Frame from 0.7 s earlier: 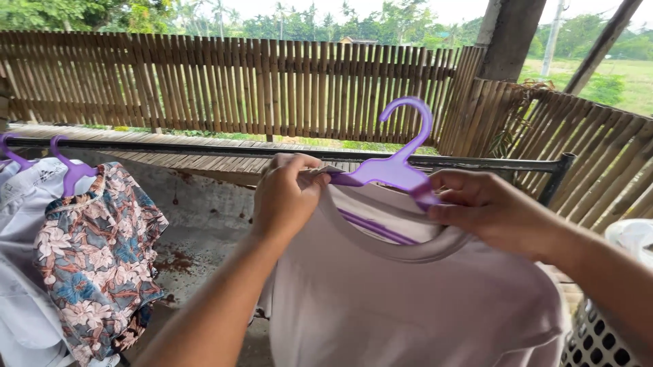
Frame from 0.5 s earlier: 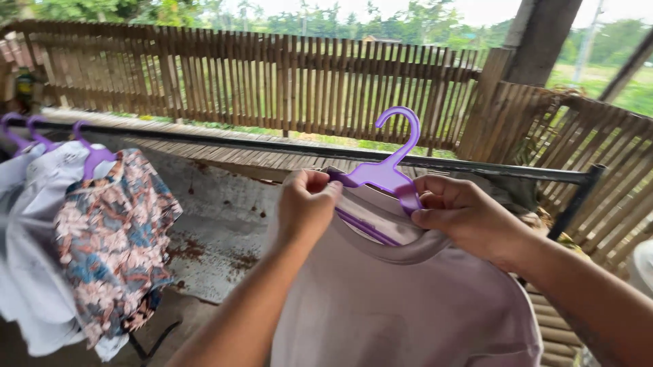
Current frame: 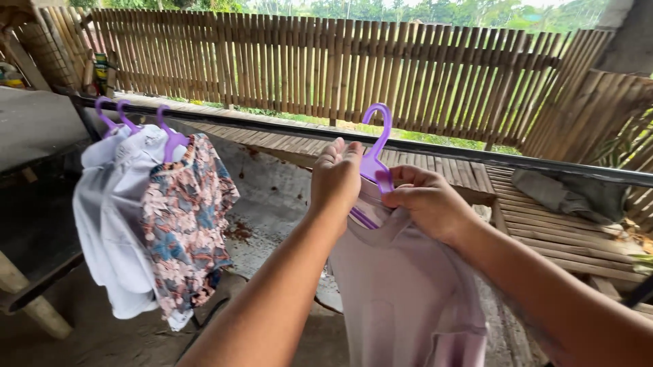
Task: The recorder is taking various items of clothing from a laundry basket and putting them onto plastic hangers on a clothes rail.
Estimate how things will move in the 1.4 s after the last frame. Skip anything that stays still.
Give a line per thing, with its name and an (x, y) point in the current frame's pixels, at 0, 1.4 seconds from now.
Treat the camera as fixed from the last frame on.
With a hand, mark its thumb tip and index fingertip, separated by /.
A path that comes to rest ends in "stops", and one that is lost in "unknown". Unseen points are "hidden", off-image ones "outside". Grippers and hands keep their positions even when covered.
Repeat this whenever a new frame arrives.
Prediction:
purple plastic hanger: (371, 165) (298, 146)
pale mauve t-shirt: (403, 291) (277, 259)
left hand: (358, 142)/(342, 139) (312, 132)/(302, 127)
right hand: (388, 194)/(378, 177) (293, 173)/(290, 176)

